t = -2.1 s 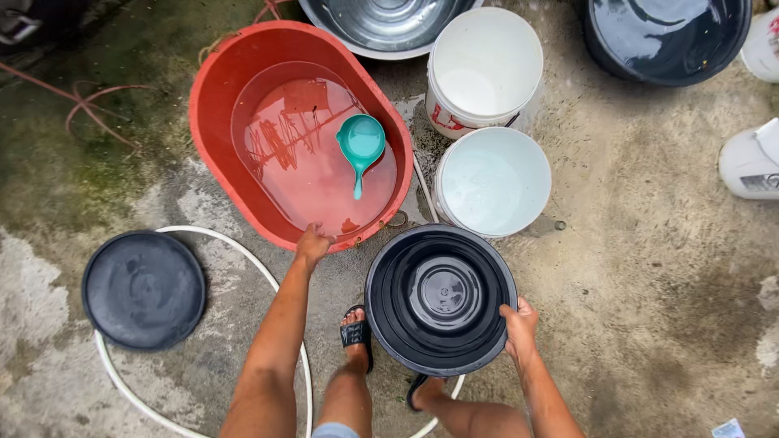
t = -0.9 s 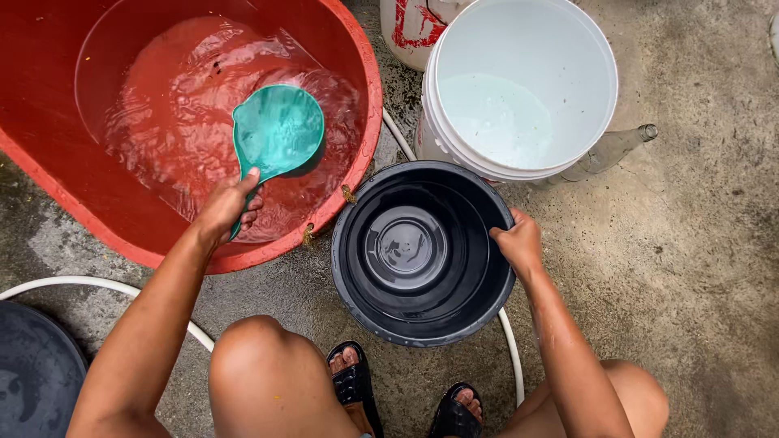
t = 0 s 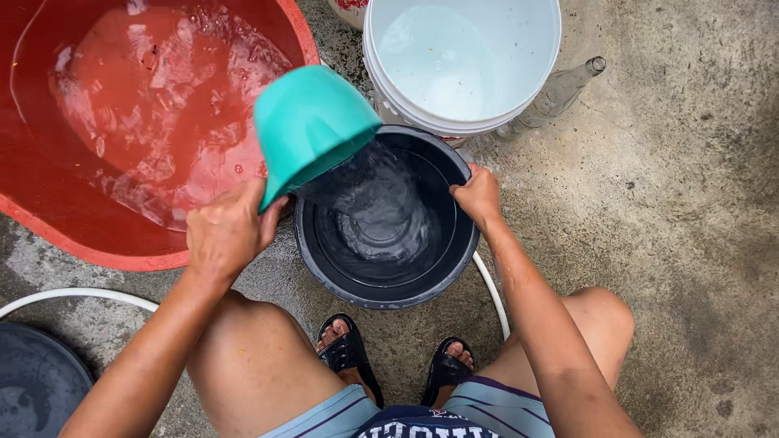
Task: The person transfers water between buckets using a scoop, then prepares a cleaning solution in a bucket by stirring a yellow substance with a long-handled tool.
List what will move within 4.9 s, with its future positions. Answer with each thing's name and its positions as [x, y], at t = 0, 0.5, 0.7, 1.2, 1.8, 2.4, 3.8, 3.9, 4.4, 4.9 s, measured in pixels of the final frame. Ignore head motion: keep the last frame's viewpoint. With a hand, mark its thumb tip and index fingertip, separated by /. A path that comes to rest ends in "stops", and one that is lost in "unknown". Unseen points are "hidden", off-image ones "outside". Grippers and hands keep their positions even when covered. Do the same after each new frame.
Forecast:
small black plastic basin: [387, 218] [397, 226] [397, 229] [395, 218] [382, 223] [391, 239] [389, 242] [390, 241] [389, 230] [379, 230]
teal water scoop: [314, 127] [211, 125] [258, 141] [244, 114] [234, 99] [237, 157] [228, 187] [212, 181] [233, 168] [312, 176]
left hand: [284, 199]/[259, 196] [209, 170]/[195, 169] [252, 176]/[241, 192] [242, 186]/[228, 177] [212, 172]/[200, 169] [238, 204]/[222, 220] [226, 225]/[216, 239] [215, 226]/[203, 240] [232, 238]/[225, 247] [252, 231]/[242, 227]
right hand: [452, 187]/[458, 170] [459, 198]/[465, 186] [461, 199]/[468, 183] [458, 189]/[462, 177] [442, 192]/[449, 176] [447, 204]/[452, 189] [443, 204]/[449, 188] [445, 203]/[450, 186] [447, 196]/[450, 180] [437, 193]/[443, 176]

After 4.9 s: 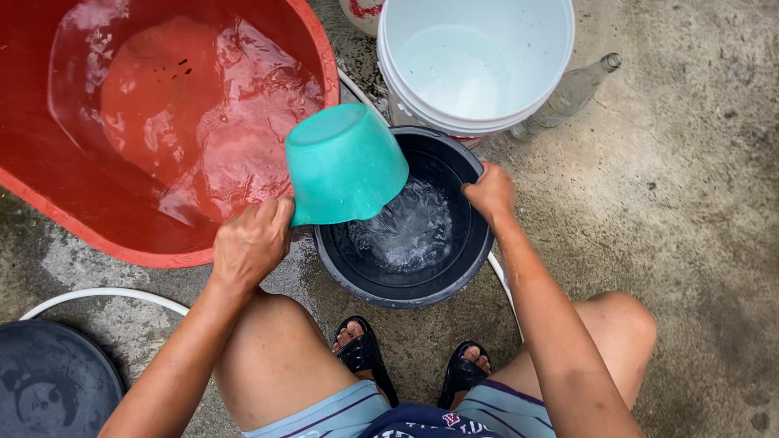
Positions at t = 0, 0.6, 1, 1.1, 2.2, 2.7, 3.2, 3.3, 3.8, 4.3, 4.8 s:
small black plastic basin: [404, 219] [422, 225] [419, 225] [415, 222] [418, 235] [412, 219] [415, 227] [416, 229] [418, 239] [413, 227] [412, 236]
teal water scoop: [344, 164] [288, 151] [289, 128] [311, 137] [262, 153] [315, 144] [309, 124] [252, 105] [266, 141] [290, 144] [300, 128]
left hand: [285, 211]/[277, 207] [267, 188]/[258, 200] [265, 196]/[255, 200] [286, 204]/[269, 191] [248, 194]/[238, 208] [289, 212]/[274, 194] [250, 180]/[247, 175] [224, 168]/[219, 162] [260, 178]/[253, 192] [263, 221]/[254, 204] [256, 200]/[248, 189]
right hand: [465, 187]/[472, 171] [483, 199]/[492, 181] [477, 198]/[484, 181] [474, 194]/[482, 178] [474, 203]/[483, 187] [470, 189]/[478, 173] [477, 198]/[485, 181] [478, 201]/[485, 184] [477, 207]/[485, 191] [474, 195]/[482, 179] [471, 205]/[480, 188]

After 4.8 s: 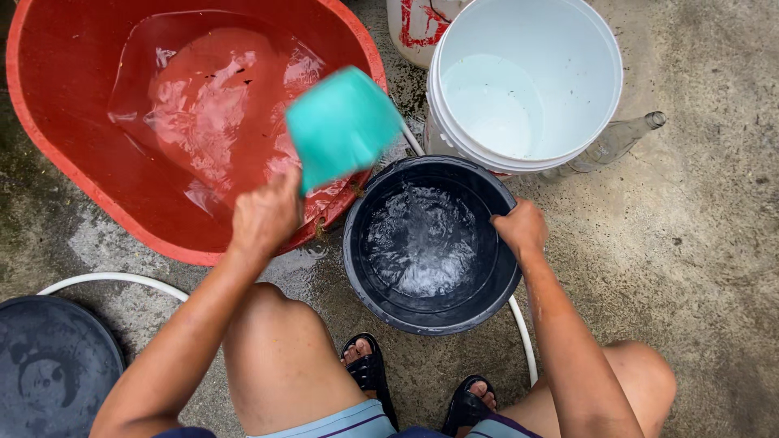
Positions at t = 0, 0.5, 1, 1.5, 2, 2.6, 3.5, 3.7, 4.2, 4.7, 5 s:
small black plastic basin: [432, 245] [438, 252] [434, 255] [426, 223] [421, 207] [417, 233] outside outside outside outside outside
teal water scoop: [342, 125] [285, 153] [307, 155] [384, 119] [354, 25] [310, 49] hidden hidden hidden hidden hidden
left hand: [295, 188]/[288, 176] [268, 195]/[258, 184] [289, 192]/[281, 208] [343, 194]/[323, 173] [322, 115]/[315, 51] [339, 217]/[313, 207] outside outside outside outside outside
right hand: [495, 220]/[503, 206] [502, 224]/[513, 208] [496, 227]/[505, 211] [499, 197]/[515, 196] [507, 192]/[511, 203] [514, 225]/[516, 232] outside outside outside outside outside

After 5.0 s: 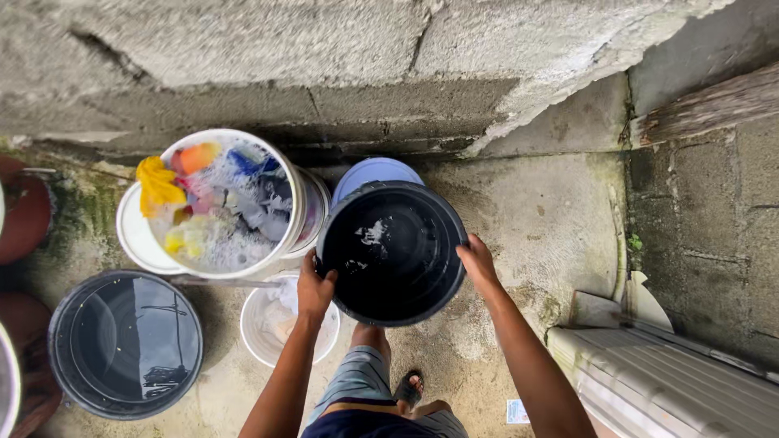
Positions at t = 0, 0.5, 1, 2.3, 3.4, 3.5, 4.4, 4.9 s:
small black plastic basin: [392, 253] [325, 166] hidden hidden hidden hidden hidden hidden
black and white scissors: hidden hidden outside [731, 319] outside outside outside outside
pouch of yellow paste: outside outside outside [722, 370] [722, 356] [721, 354] [720, 346] [743, 331]
clear plastic outer wrapper: hidden hidden [757, 350] [731, 371] [712, 353] [711, 351] [713, 345] [714, 326]
colorful printed paper label: hidden hidden [767, 352] [701, 355] [689, 338] [687, 336] [697, 336] [698, 316]
left hand: [334, 271]/[315, 248] [297, 195]/[271, 165] [530, 154]/[547, 160] [665, 312]/[688, 318] outside outside [740, 351]/[739, 356] [690, 351]/[690, 364]
right hand: [457, 247]/[454, 243] [402, 176]/[406, 163] [547, 280]/[552, 281] [751, 385]/[757, 383] [729, 371]/[730, 375] [730, 373]/[732, 374] [739, 371]/[753, 370] outside

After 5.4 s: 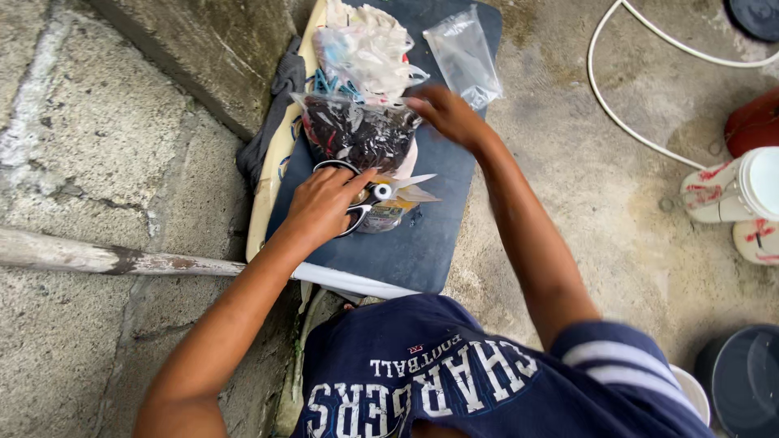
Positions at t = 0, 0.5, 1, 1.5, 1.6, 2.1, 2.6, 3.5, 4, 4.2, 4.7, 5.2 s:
black and white scissors: [375, 192] [308, 194] [307, 203] stops
pouch of yellow paste: [385, 212] [377, 202] [378, 200] [404, 227] [380, 220] [375, 216] [366, 220] [280, 280] [302, 235] [257, 229] [371, 244] [379, 242]
clear plastic outer wrapper: [385, 212] [374, 203] [374, 199] [401, 217] [386, 211] [375, 210] [363, 215] [407, 202] [307, 60] [307, 60] [307, 60] [350, 81]
colorful printed paper label: [382, 220] [377, 219] [400, 237] [423, 254] hidden hidden hidden [312, 294] [312, 294] [312, 294] [460, 33] [279, 57]
left hand: [345, 214]/[370, 171] [320, 213]/[296, 186] [402, 217]/[401, 212] [411, 249]/[410, 233] [426, 235]/[417, 206] [375, 225]/[376, 223] [390, 250]/[389, 249] [222, 253]/[231, 237] [252, 238]/[258, 223] [212, 238]/[223, 222] [331, 229]/[334, 221] [333, 237]/[325, 217]
right hand: [413, 106]/[412, 103] [408, 183]/[404, 178] [420, 193]/[415, 190] [423, 192]/[415, 188] [411, 190]/[405, 191] [382, 184]/[379, 180] [373, 214]/[349, 201] [440, 138]/[434, 140] [403, 36]/[410, 18] [364, 264]/[363, 233] [500, 60]/[505, 53] [338, 93]/[350, 60]

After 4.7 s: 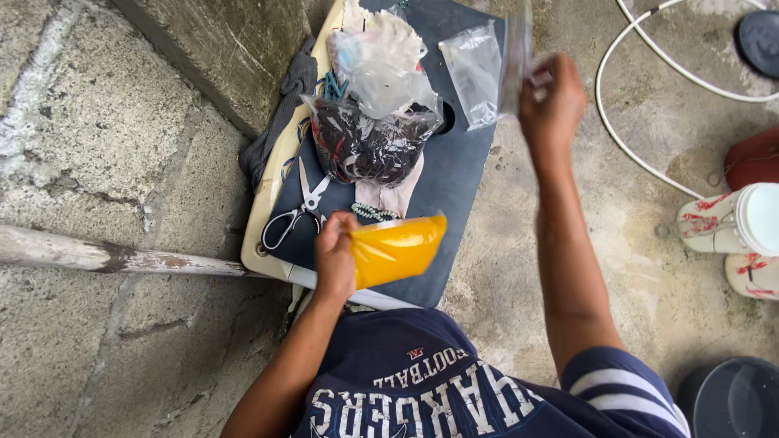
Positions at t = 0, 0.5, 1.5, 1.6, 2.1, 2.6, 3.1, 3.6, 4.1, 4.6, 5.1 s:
black and white scissors: [308, 206] [308, 206] [300, 227] [294, 226] [352, 247] [375, 235] [284, 229] [318, 215] [336, 215] [363, 215] [392, 225]
pouch of yellow paste: [394, 251] [400, 250] [391, 226] [392, 220] [401, 246] [390, 241] [391, 222] [399, 217] [405, 218] [402, 218] [409, 226]
clear plastic outer wrapper: [392, 83] [412, 95] [399, 113] stops
colorful printed paper label: [517, 58] [368, 70] stops
left hand: [352, 233]/[356, 226] [351, 241]/[345, 221] [316, 244]/[285, 208] [321, 242]/[288, 215] [378, 230]/[371, 196] [385, 214]/[366, 194] [272, 234]/[281, 171] [301, 201]/[341, 159] [320, 187]/[355, 163] [354, 191]/[368, 171] [385, 204]/[384, 201]
right hand: [531, 83]/[537, 77] [370, 102]/[384, 71] [391, 226]/[403, 218] [396, 225]/[404, 220] [407, 237]/[409, 239] [394, 222]/[399, 217] [376, 201]/[372, 195] [376, 189]/[370, 187] [379, 192]/[374, 192] [379, 199]/[376, 195] [375, 204]/[372, 202]

